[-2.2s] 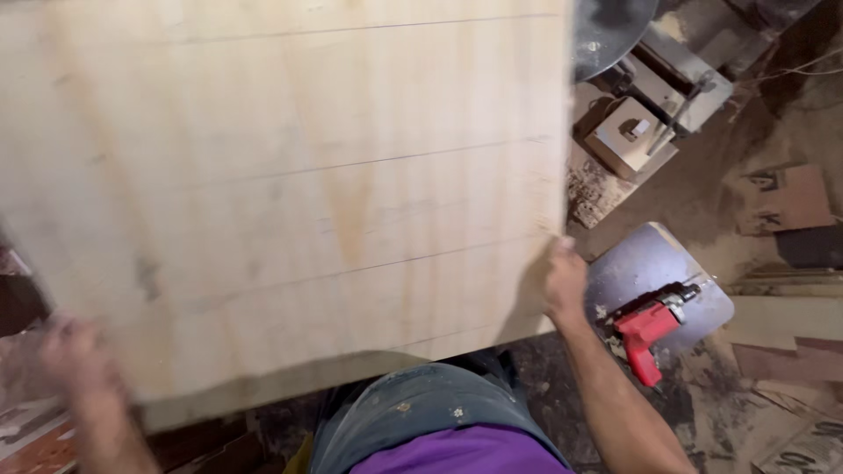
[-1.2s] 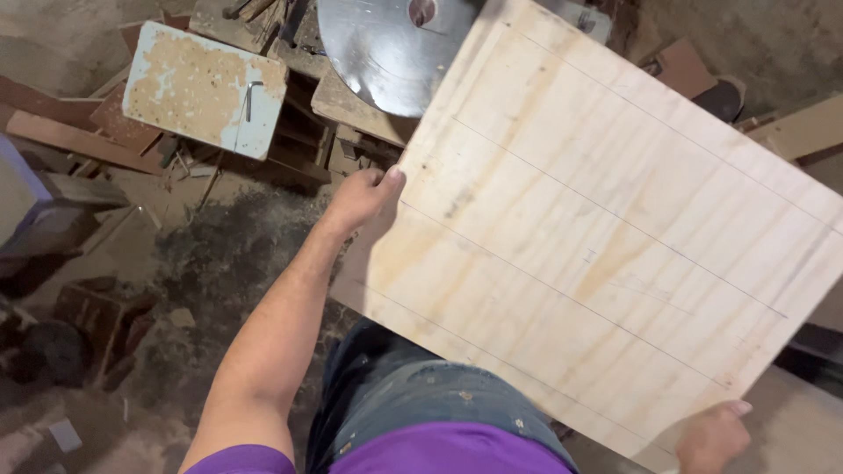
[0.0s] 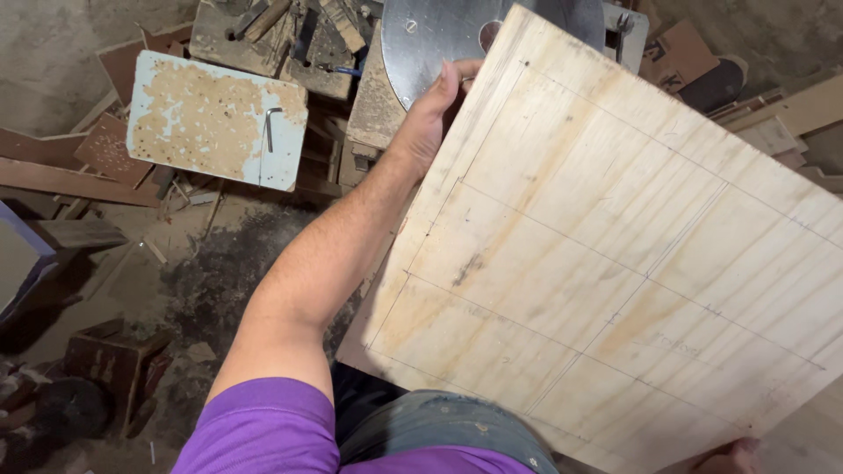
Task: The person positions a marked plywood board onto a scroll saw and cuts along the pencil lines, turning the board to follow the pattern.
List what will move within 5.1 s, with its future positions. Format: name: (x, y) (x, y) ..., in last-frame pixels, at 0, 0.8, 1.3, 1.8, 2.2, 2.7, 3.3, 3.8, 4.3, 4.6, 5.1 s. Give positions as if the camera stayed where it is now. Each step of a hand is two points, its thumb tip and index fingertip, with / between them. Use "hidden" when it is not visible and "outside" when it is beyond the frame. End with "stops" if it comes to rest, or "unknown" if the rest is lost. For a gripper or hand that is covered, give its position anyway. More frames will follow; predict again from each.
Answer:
pencil-marked plywood board: (593, 257) (602, 236) (603, 235) (602, 234) (594, 232) (591, 248) (585, 255) (595, 251) (591, 260) (589, 268) (573, 275)
left hand: (448, 62)/(491, 76) (452, 18)/(514, 43) (461, 19)/(513, 38) (478, 29)/(498, 56) (467, 29)/(493, 53) (481, 43)/(464, 66) (498, 70)/(502, 36) (529, 49)/(531, 35) (542, 46)/(543, 25) (541, 35)/outside (540, 46)/outside
right hand: (783, 424)/(739, 408) (783, 418)/(745, 404) (779, 415)/(745, 402) (785, 413)/(753, 401) (778, 404)/(746, 399) (762, 398)/(732, 398) (747, 403)/(723, 396) (787, 381)/(783, 380) outside outside outside

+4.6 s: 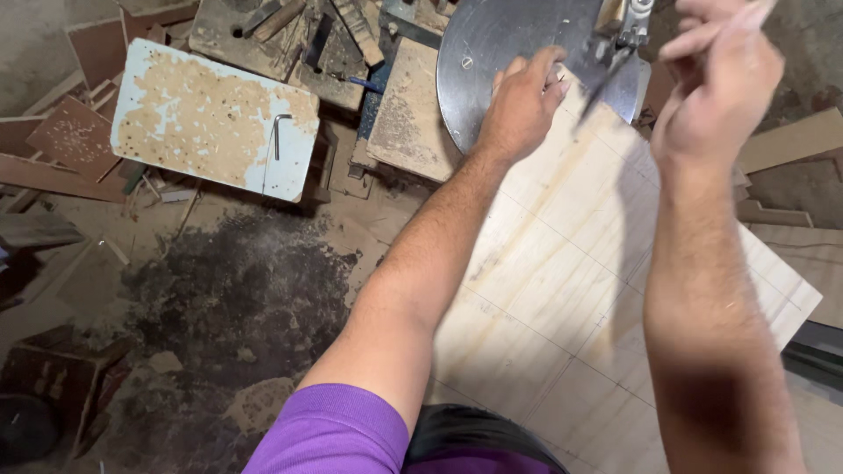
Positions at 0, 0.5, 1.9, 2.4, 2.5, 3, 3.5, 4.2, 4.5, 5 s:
pencil-marked plywood board: (586, 300) (571, 305) (558, 292) (577, 295) (579, 293) (581, 279) (591, 272) (565, 228) (532, 213) (430, 229)
scroll saw upper arm with clamp lever: (632, 26) (630, 21) (626, 21) (630, 0) stops
left hand: (566, 86)/(565, 55) (562, 96)/(569, 47) (557, 98)/(570, 69) (533, 108)/(558, 51) (534, 108)/(560, 49) (521, 104)/(550, 50) (528, 89)/(562, 28) (296, 293)/(280, 287) (421, 426)/(412, 408) (279, 442)/(292, 431)
right hand: (704, 10)/(683, 28) (599, 29)/outside (551, 118)/(604, 102) outside unknown

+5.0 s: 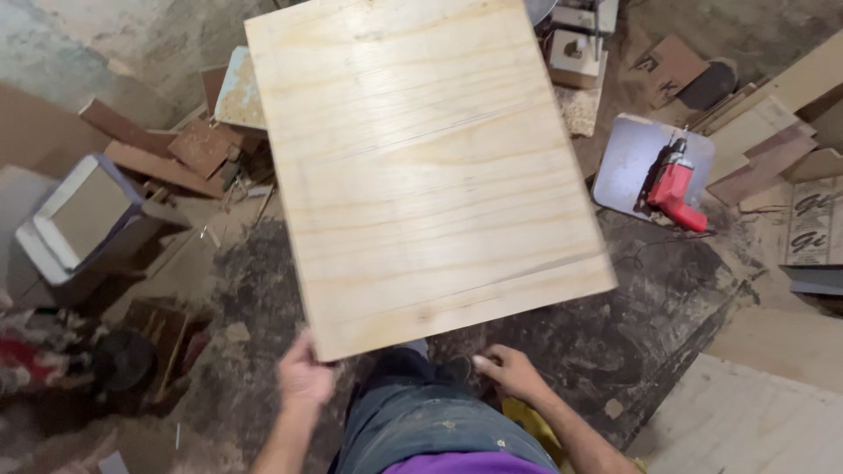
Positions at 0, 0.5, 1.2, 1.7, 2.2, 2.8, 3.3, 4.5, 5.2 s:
pencil-marked plywood board: (421, 165) (366, 134) (326, 151) (343, 157) (372, 103) (369, 114) (368, 114) (372, 116) (376, 117)
left hand: (302, 336)/(313, 332) (174, 253)/(188, 242) (187, 251)/(182, 223) (155, 225)/(161, 232) (181, 217)/(193, 224) (194, 218)/(204, 237) (195, 225)/(203, 247) (197, 216)/(204, 239) (205, 231)/(216, 258)
right hand: (482, 359)/(486, 361) (577, 279)/(582, 290) (572, 114)/(592, 83) (569, 122)/(589, 109) (480, 231)/(471, 229) (472, 233)/(477, 216) (474, 242)/(493, 222) (475, 245)/(495, 225) (484, 237)/(500, 215)

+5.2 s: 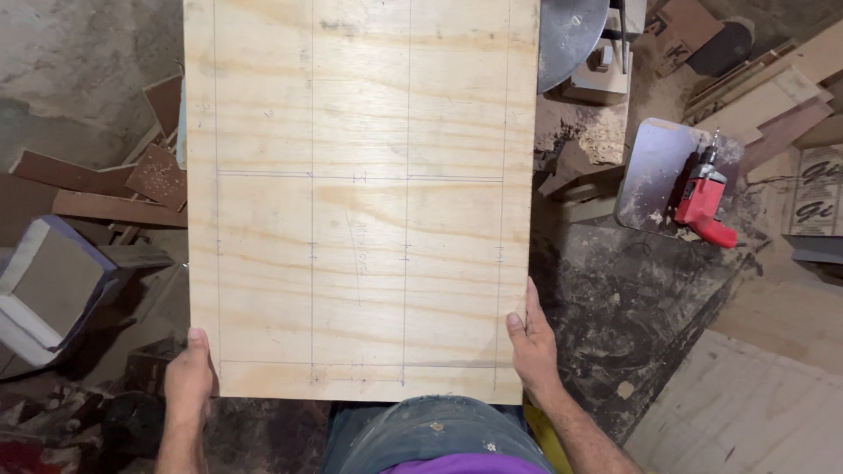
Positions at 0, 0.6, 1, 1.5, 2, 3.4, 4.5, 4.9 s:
left hand: (195, 333)/(214, 350) (205, 348)/(225, 367) (205, 348)/(228, 365) (208, 350)/(229, 371) (210, 350)/(228, 373) (208, 340)/(227, 358) (212, 332)/(231, 348) (212, 328)/(230, 345)
right hand: (510, 313)/(524, 278) (519, 312)/(532, 278) (520, 309)/(533, 275) (523, 310)/(536, 275) (523, 310)/(536, 276) (521, 308)/(536, 274) stops

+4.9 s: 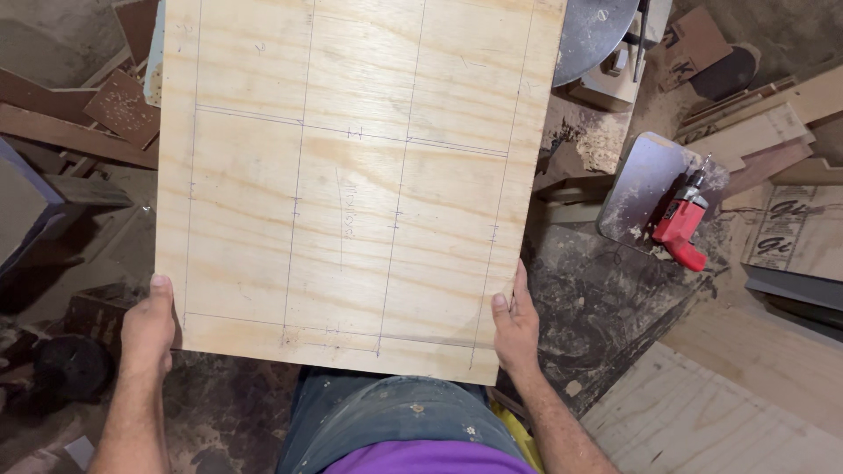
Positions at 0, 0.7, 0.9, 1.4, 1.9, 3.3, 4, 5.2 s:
pencil-marked plywood board: (354, 132) (354, 122) (356, 121) (355, 120) (355, 114) (356, 103) (356, 100) (354, 95)
left hand: (159, 279)/(179, 300) (158, 267)/(176, 293) (161, 266)/(177, 293) (161, 259)/(174, 286) (158, 260)/(172, 289) (159, 254)/(175, 279) (160, 251)/(181, 281) (160, 247)/(183, 274)
right hand: (496, 294)/(514, 262) (498, 288)/(516, 257) (498, 286)/(518, 255) (497, 286)/(517, 254) (499, 283)/(520, 251) (503, 273)/(524, 241) (503, 270)/(523, 236) (505, 264)/(523, 229)

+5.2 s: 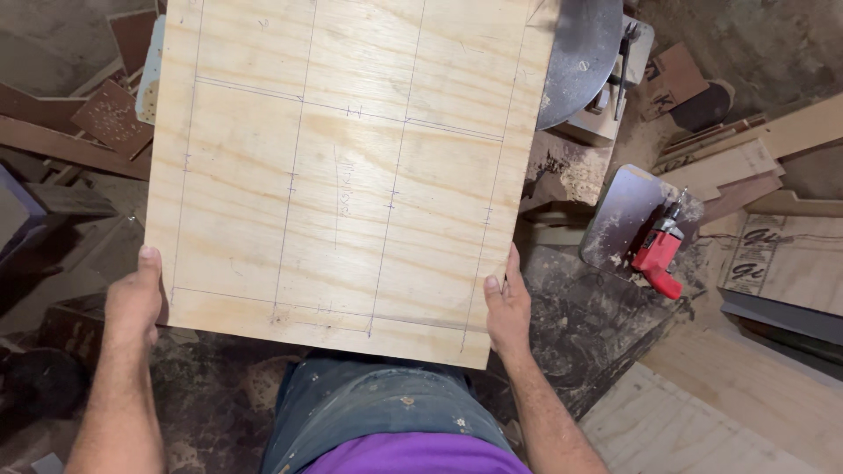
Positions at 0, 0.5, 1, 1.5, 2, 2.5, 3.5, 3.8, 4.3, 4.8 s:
pencil-marked plywood board: (353, 111) (357, 112) (351, 106) (355, 83) (361, 91) (358, 92) (357, 86) (356, 86) (359, 79) (357, 72)
left hand: (149, 247)/(169, 276) (155, 251)/(167, 277) (156, 244)/(167, 273) (148, 212)/(154, 241) (144, 228)/(158, 258) (146, 230)/(161, 258) (145, 227)/(159, 259) (146, 227)/(162, 253) (146, 220)/(161, 246) (146, 214)/(157, 240)

